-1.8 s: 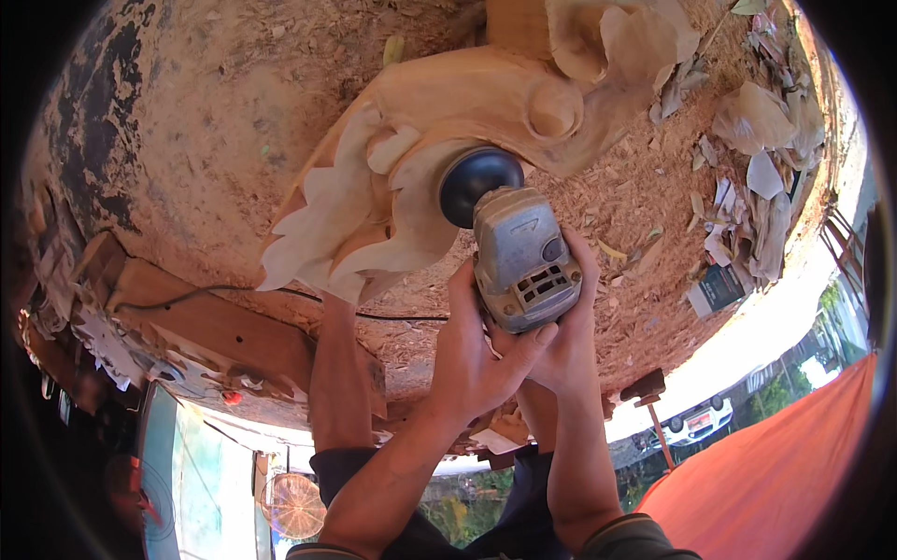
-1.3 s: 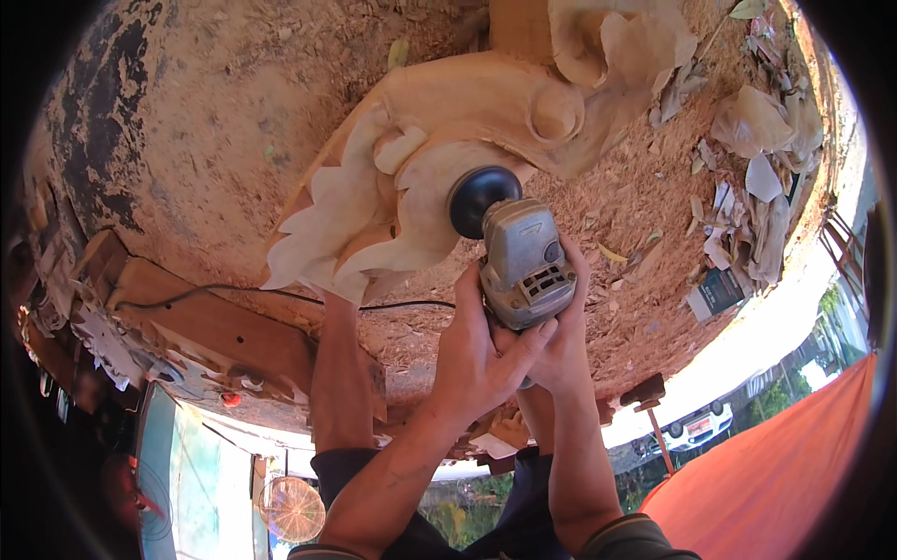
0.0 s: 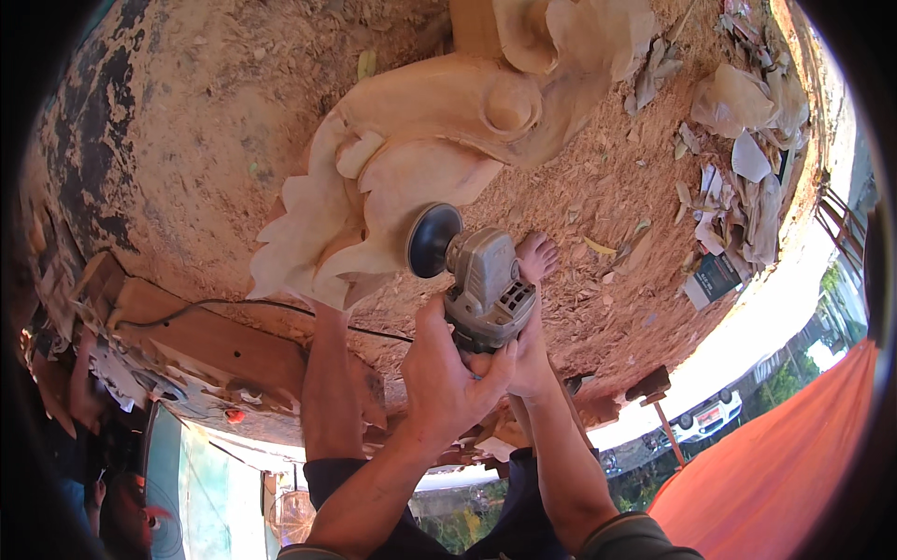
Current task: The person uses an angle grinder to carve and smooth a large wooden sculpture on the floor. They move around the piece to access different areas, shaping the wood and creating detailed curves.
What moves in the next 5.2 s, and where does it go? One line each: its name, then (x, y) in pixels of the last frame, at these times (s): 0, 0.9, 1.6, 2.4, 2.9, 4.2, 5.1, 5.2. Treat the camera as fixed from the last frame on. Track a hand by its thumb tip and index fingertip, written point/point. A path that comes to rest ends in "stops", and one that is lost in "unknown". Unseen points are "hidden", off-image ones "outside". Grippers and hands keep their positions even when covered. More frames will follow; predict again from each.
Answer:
angle grinder with black sanding pad: (484, 283) (464, 250) (445, 280) (468, 256) (478, 248) (501, 252) (487, 295) (521, 336)
left hand: (511, 343)/(454, 286) (496, 323)/(432, 254) (498, 339)/(428, 276) (508, 325)/(439, 256) (515, 319)/(452, 248) (532, 323)/(466, 252) (505, 367)/(457, 296) (501, 417)/(469, 347)
right hand: (466, 353)/(515, 258) (442, 328)/(505, 223) (448, 359)/(484, 239) (456, 333)/(504, 225) (466, 322)/(518, 220) (481, 329)/(536, 228) (459, 364)/(527, 264) (480, 395)/(557, 304)

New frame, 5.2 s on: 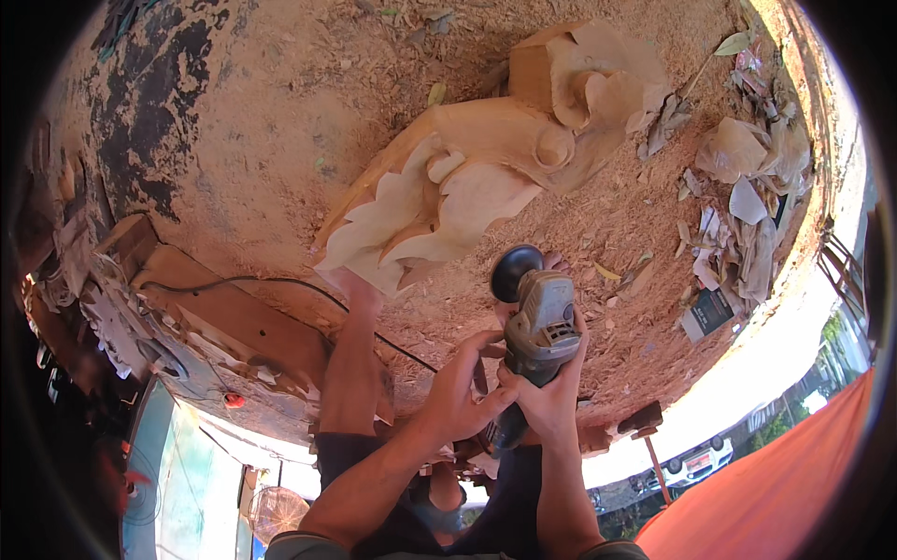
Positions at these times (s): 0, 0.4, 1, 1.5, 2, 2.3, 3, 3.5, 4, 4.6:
angle grinder with black sanding pad: (540, 325) (610, 446) outside outside outside outside outside (574, 554) (586, 558) outside
left hand: (518, 390)/(494, 333) (475, 503)/(472, 480) (310, 499)/(312, 481) (191, 434)/(195, 423) (226, 456)/(225, 435) (228, 457)/(229, 442) (262, 457)/(258, 438) (262, 474)/(260, 456) (255, 495)/(256, 475) (226, 553)/(215, 527)
right hand: (503, 369)/(569, 303) (593, 468)/(626, 428) outside outside outside outside/(578, 557) outside/(592, 558) (597, 557)/(607, 541) outside/(630, 540) outside/(742, 551)

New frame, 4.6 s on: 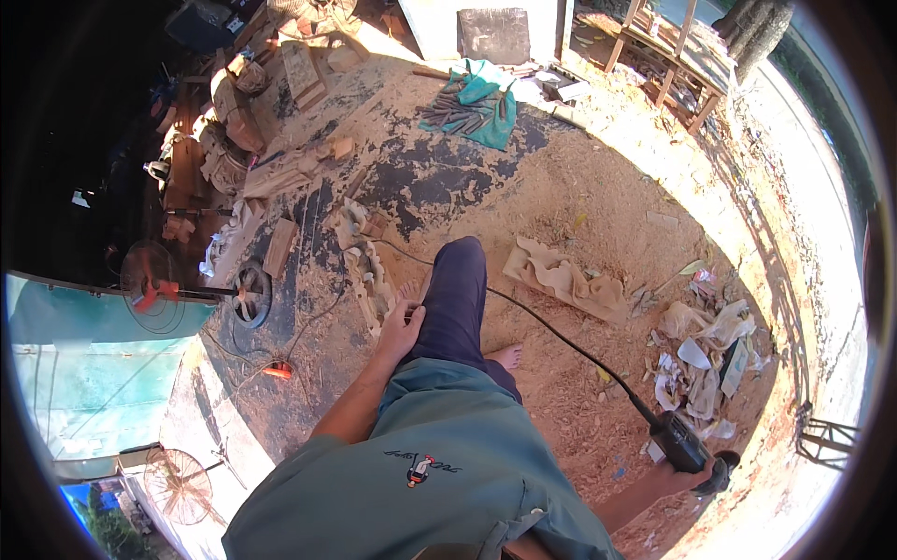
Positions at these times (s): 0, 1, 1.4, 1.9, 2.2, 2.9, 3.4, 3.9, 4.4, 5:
angle grinder with black sanding pad: (690, 452) (624, 434) (628, 429) (641, 418) (585, 391) (534, 338) (524, 317) (535, 309) stops
black power cord: (526, 308) (425, 292) (363, 323) (475, 322) stops
left hand: (424, 309)/(419, 305) (367, 197)/(372, 189) (280, 247)/(279, 246) (381, 333)/(378, 322) (466, 342)/(465, 336) (524, 349)/(524, 341) (524, 332)/(527, 321) (536, 324)/(535, 308) stops
right hand: (712, 459)/(711, 448) (636, 429)/(652, 419) (636, 420)/(653, 414) (627, 408)/(657, 407) (567, 388)/(599, 382) (516, 345)/(549, 340) (510, 333)/(537, 312) (522, 324)/(547, 305) stops

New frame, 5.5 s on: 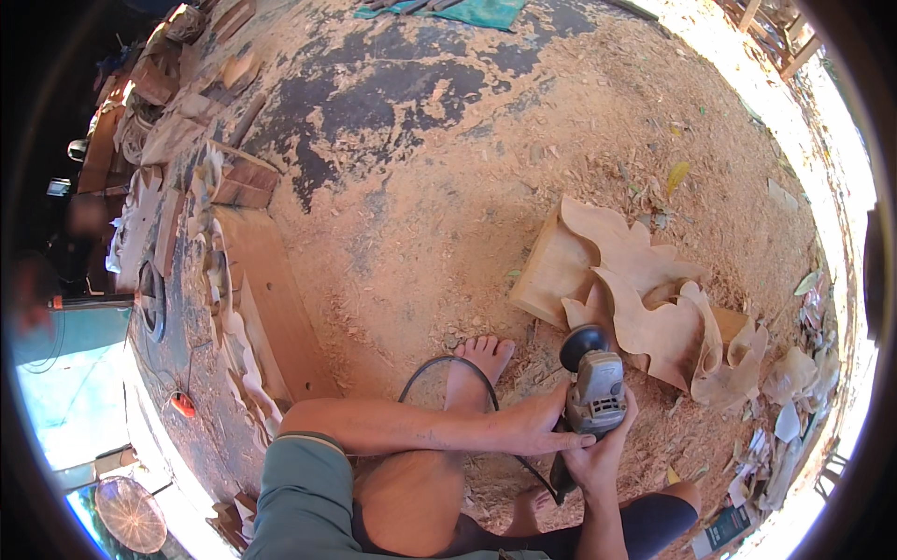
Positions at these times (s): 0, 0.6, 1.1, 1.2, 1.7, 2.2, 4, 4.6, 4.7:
angle grinder with black sanding pad: (596, 393) (568, 399) (594, 404) (594, 394) (613, 398) (607, 384) (604, 365) (572, 423) (564, 414)
left hand: (582, 440)/(577, 383) (565, 449)/(556, 388) (586, 449)/(587, 390) (586, 443)/(583, 384) (603, 442)/(593, 390) (599, 439)/(580, 386) (596, 423)/(588, 366) (552, 465)/(554, 416) (545, 461)/(553, 406)
right hand: (555, 425)/(617, 381) (531, 446)/(607, 387) (549, 437)/(622, 392) (548, 432)/(625, 381) (573, 428)/(642, 384) (569, 424)/(636, 381) (564, 422)/(638, 351) (529, 458)/(603, 413) (522, 454)/(596, 405)

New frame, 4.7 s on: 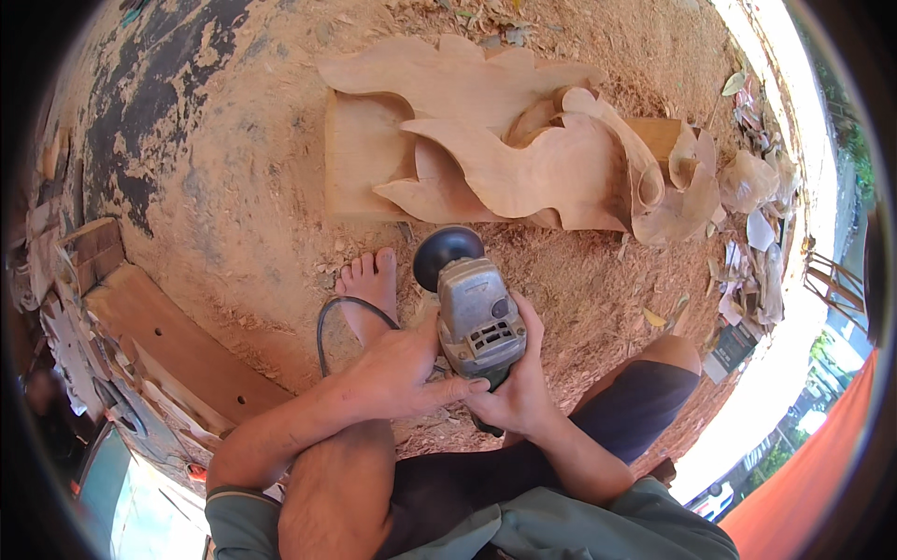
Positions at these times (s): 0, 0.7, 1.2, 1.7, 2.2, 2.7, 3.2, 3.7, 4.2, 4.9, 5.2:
angle grinder with black sanding pad: (478, 318) (519, 313) (466, 275) (515, 295) (504, 272) (527, 303) (505, 306) (496, 271) (500, 283) (524, 288) (502, 298)
left hand: (479, 385)/(463, 310) (513, 372)/(491, 308) (482, 350)/(448, 265) (518, 357)/(474, 298) (520, 340)/(468, 287) (525, 364)/(487, 301) (510, 366)/(461, 314) (508, 347)/(458, 281) (507, 353)/(465, 290) (523, 356)/(483, 295) (505, 369)/(469, 295)
right hand: (450, 384)/(513, 292) (476, 367)/(547, 293) (442, 354)/(505, 243) (485, 353)/(547, 265) (480, 347)/(542, 242) (495, 363)/(555, 278) (476, 366)/(533, 273) (463, 351)/(524, 238) (466, 357)/(532, 245) (486, 359)/(552, 262) (469, 368)/(533, 268)

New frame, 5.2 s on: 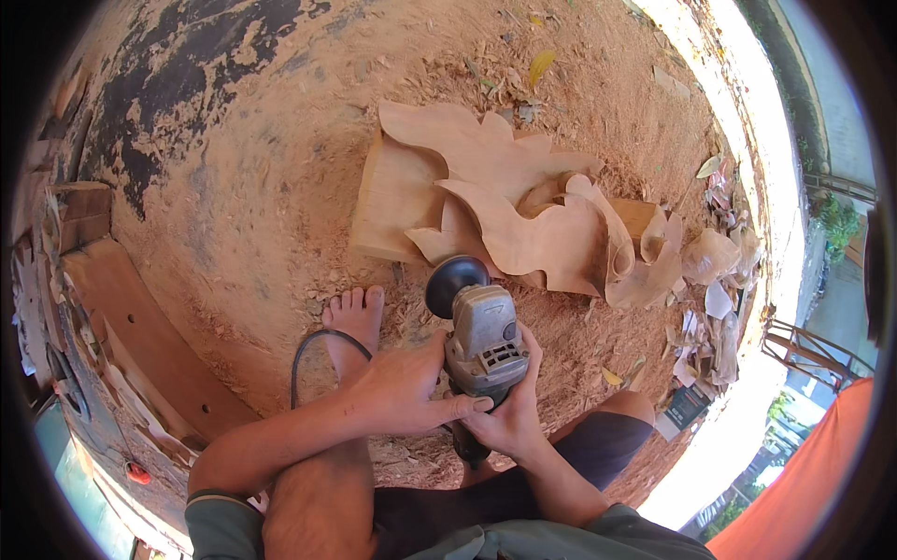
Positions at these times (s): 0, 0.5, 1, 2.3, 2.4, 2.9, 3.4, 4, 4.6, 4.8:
angle grinder with black sanding pad: (485, 343) (488, 354) (481, 347) (492, 356) (489, 369) (504, 359) (473, 348) (491, 350) (501, 344) (509, 344)
left hand: (484, 405)/(453, 338) (489, 411)/(461, 350) (478, 404)/(452, 346) (491, 407)/(478, 353) (488, 414)/(477, 355) (497, 414)/(469, 351) (491, 403)/(478, 339) (489, 402)/(475, 349) (515, 405)/(511, 344) (520, 403)/(526, 364)
right hand: (449, 403)/(515, 319) (457, 408)/(515, 332) (456, 396)/(516, 328) (469, 402)/(517, 345) (467, 407)/(519, 348) (471, 403)/(532, 349) (465, 390)/(507, 330) (478, 389)/(525, 332) (498, 395)/(536, 324) (505, 393)/(544, 324)

